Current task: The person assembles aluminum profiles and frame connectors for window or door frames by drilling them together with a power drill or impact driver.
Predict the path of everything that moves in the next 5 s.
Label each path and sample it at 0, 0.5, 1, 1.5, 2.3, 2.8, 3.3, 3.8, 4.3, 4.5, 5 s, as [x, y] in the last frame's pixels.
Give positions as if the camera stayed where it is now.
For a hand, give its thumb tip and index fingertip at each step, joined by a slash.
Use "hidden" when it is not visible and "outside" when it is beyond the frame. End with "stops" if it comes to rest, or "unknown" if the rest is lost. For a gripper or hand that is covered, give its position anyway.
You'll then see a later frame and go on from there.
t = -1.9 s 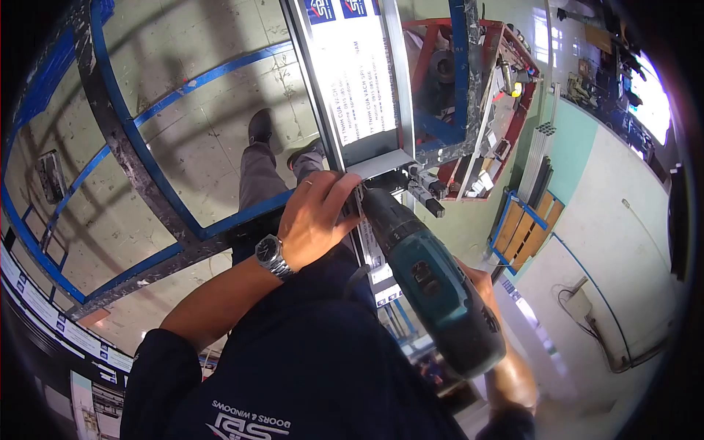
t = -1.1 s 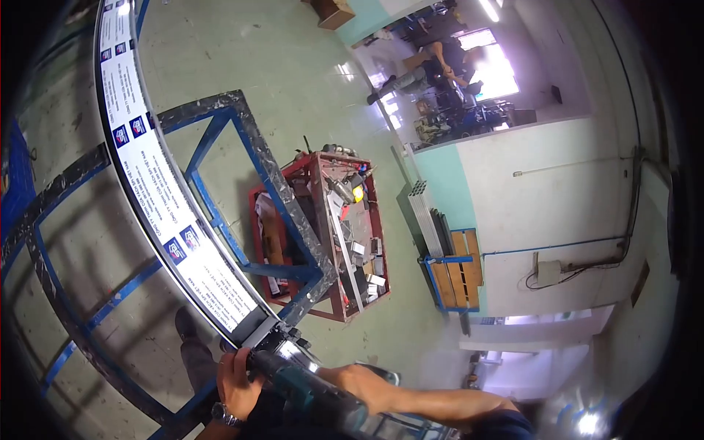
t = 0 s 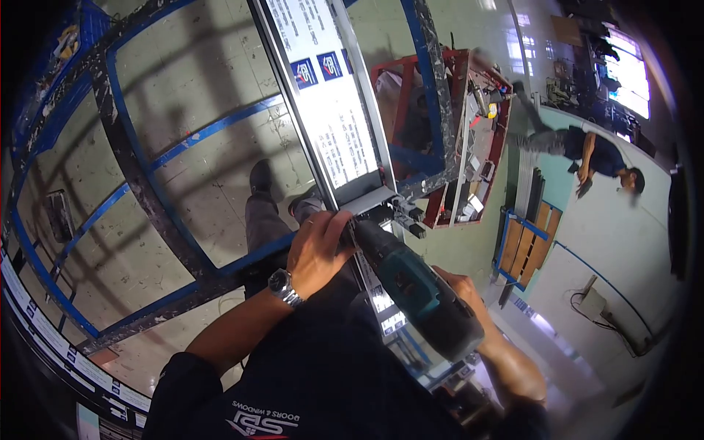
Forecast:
teal cordless drill: [414, 286] [456, 300] [505, 273] [458, 173] [463, 136] stops
red tool cart: [462, 137] [462, 137] [462, 137] [462, 137] [462, 137] [462, 137] [460, 146] [443, 119] [443, 101] [445, 101] [469, 115]
left hand: [354, 246]/[349, 212] [355, 248]/[349, 216] [360, 248]/[355, 217] [384, 304]/[396, 286] [404, 300]/[406, 289] [412, 296]/[410, 285] [408, 298]/[413, 285] [412, 295]/[412, 281] [407, 297]/[407, 283] [398, 309]/[399, 298] [406, 279]/[395, 274]
right hand: [419, 308]/[425, 289] [454, 334]/[449, 309] [499, 295]/[508, 285] [476, 207]/[489, 195] [393, 311]/[398, 303] [439, 286]/[442, 275] [476, 248]/[478, 238] [472, 208]/[463, 201] [477, 186]/[469, 180] [474, 186]/[464, 182] [470, 206]/[469, 202]

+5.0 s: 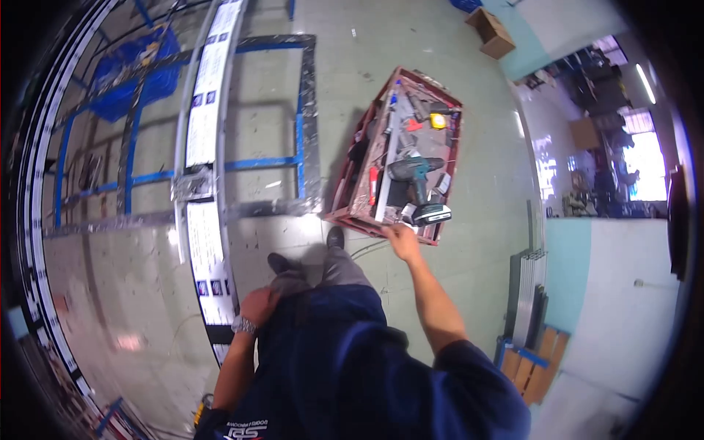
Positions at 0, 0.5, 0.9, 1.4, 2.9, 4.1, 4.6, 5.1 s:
teal cordless drill: [411, 168] [411, 168] [411, 168] [410, 175] [424, 123] stops
gray pneumatic impact driver: [417, 107] [417, 107] [419, 107] [458, 122] [443, 302] hidden [479, 273] [467, 233]
left hand: [279, 296]/[273, 291] [297, 308]/[295, 321] [359, 235]/[353, 233] [404, 175]/[417, 148] [398, 158]/[395, 135] unknown
right hand: [383, 229]/[390, 232] [407, 163]/[406, 162] [434, 114]/[428, 99] [469, 140]/[470, 124] [435, 313]/[437, 312] unknown

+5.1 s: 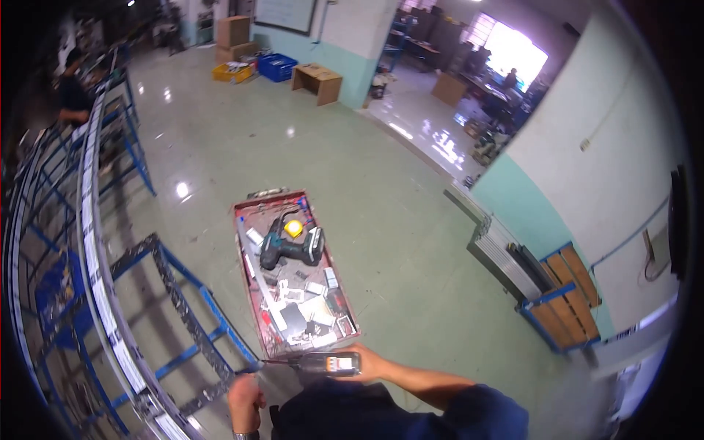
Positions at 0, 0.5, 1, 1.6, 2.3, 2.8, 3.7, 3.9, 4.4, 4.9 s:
gray pneumatic impact driver: [330, 363] [304, 400] [265, 405] [177, 421] [108, 399] [107, 399] [115, 383] [115, 385] stops
left hand: [256, 387]/[252, 374] [227, 424]/[231, 422] outside [149, 436]/[153, 433] [126, 413]/[127, 411] [129, 412]/[129, 407] [158, 424]/[149, 415] stops
right hand: [334, 379]/[327, 357] [308, 410]/[285, 394] [274, 418]/[253, 408] [191, 432]/[176, 420] [123, 417]/[119, 408] [120, 414]/[116, 408] [124, 397]/[116, 379] [122, 398]/[115, 380] [122, 401]/[115, 384] [120, 403]/[115, 386]

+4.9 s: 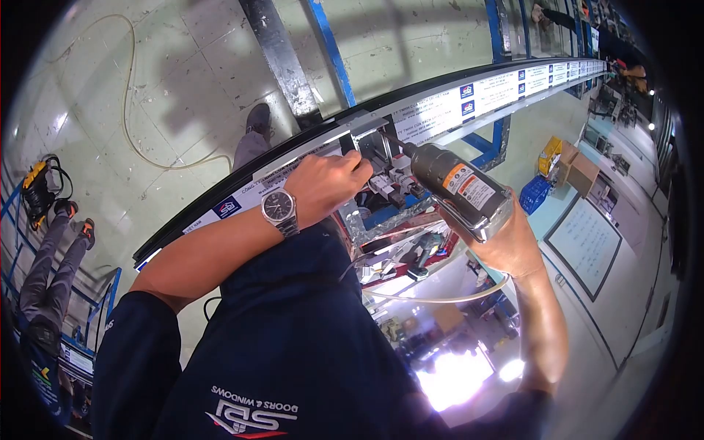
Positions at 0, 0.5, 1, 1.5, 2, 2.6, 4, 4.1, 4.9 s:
gray pneumatic impact driver: [459, 187] [460, 186] [458, 178] [458, 300] [428, 315] [454, 270] [439, 213] stops
left hand: [350, 180]/[360, 168] [350, 180]/[365, 167] [355, 183]/[365, 166] [338, 206]/[343, 197] [362, 191]/[366, 194] [377, 159]/[396, 170] [319, 148]/[330, 129] stops
right hand: [449, 232]/[460, 190] [450, 227]/[461, 189] [444, 218]/[453, 184] [431, 320]/[446, 289] [398, 327]/[409, 308] [420, 291]/[429, 275] [427, 255]/[445, 200] stops

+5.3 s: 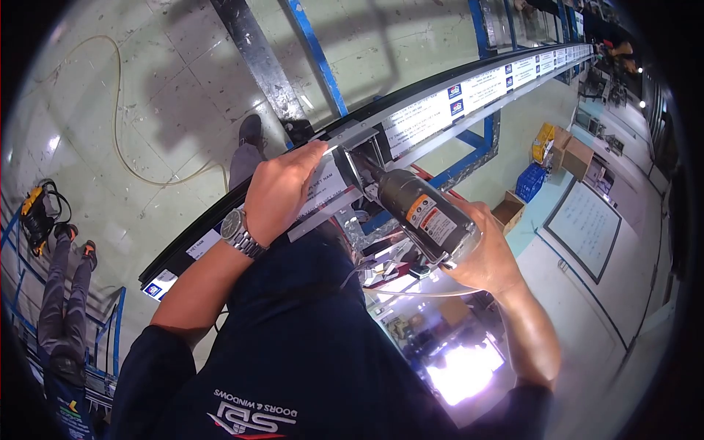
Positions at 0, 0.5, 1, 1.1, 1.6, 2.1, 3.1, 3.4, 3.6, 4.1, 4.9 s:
gray pneumatic impact driver: [426, 216] [440, 223] [449, 210] [448, 208] [450, 203] [453, 191] [434, 215] [432, 215] [433, 215] [426, 207] [460, 311]
small aluminum jig with knobs: [364, 170] [364, 170] [364, 170] [364, 170] [364, 170] [364, 170] [364, 170] [364, 170] [364, 170] [364, 170] [403, 196]
left hand: [313, 163]/[323, 145] [310, 164]/[322, 146] [312, 164]/[323, 148] [313, 164]/[323, 148] [311, 165]/[322, 146] [312, 163]/[323, 144] [312, 164]/[323, 148] [312, 164]/[322, 147] [310, 165]/[322, 147] [311, 163]/[323, 146] [448, 237]/[454, 229]
right hand: [422, 253]/[438, 194] [424, 254]/[429, 218] [423, 237]/[430, 211] [423, 234]/[430, 209] [425, 230]/[432, 200] [434, 221]/[436, 195] [410, 243]/[417, 215] [408, 243]/[416, 214] [410, 243]/[418, 213] [421, 232]/[426, 206] [438, 317]/[445, 305]

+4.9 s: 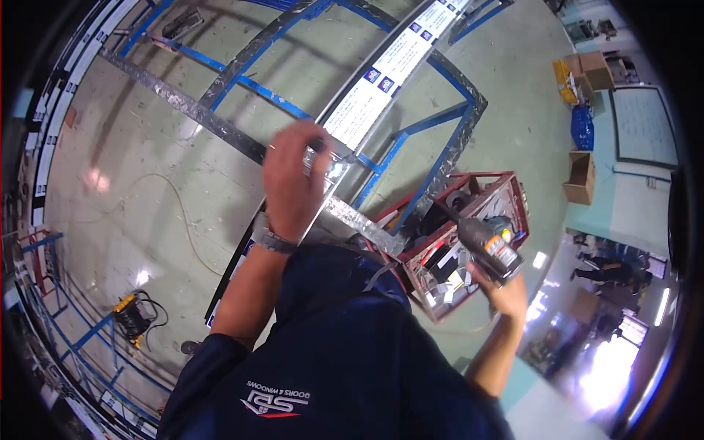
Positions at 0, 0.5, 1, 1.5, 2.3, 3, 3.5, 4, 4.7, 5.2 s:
teal cordless drill: [497, 227] [497, 227] [497, 227] [497, 227] [502, 230] [471, 289] [423, 251] [397, 170] [389, 154] [379, 158]
gray pneumatic impact driver: [488, 247] [458, 329] [454, 289] [464, 273] [464, 273] [464, 273] hidden hidden hidden hidden
small aluminum jig with knobs: [326, 157] [317, 153] [439, 218] [458, 239] hidden hidden hidden hidden hidden hidden
left hand: [336, 149]/[328, 139] [352, 165]/[343, 156] [483, 223]/[474, 220] [470, 249]/[468, 234] [396, 272]/[390, 266] [455, 213]/[461, 210] [362, 212]/[361, 207] [303, 157]/[293, 146] [296, 152]/[291, 146] [296, 154]/[291, 144]
right hand: [466, 268]/[475, 254] [449, 335]/[453, 331] [454, 305]/[463, 293] [463, 289]/[473, 276] [496, 242]/[503, 237] [446, 299]/[455, 276] [418, 270]/[417, 245] [391, 212]/[394, 201] [390, 195]/[391, 180] [386, 194]/[383, 175]

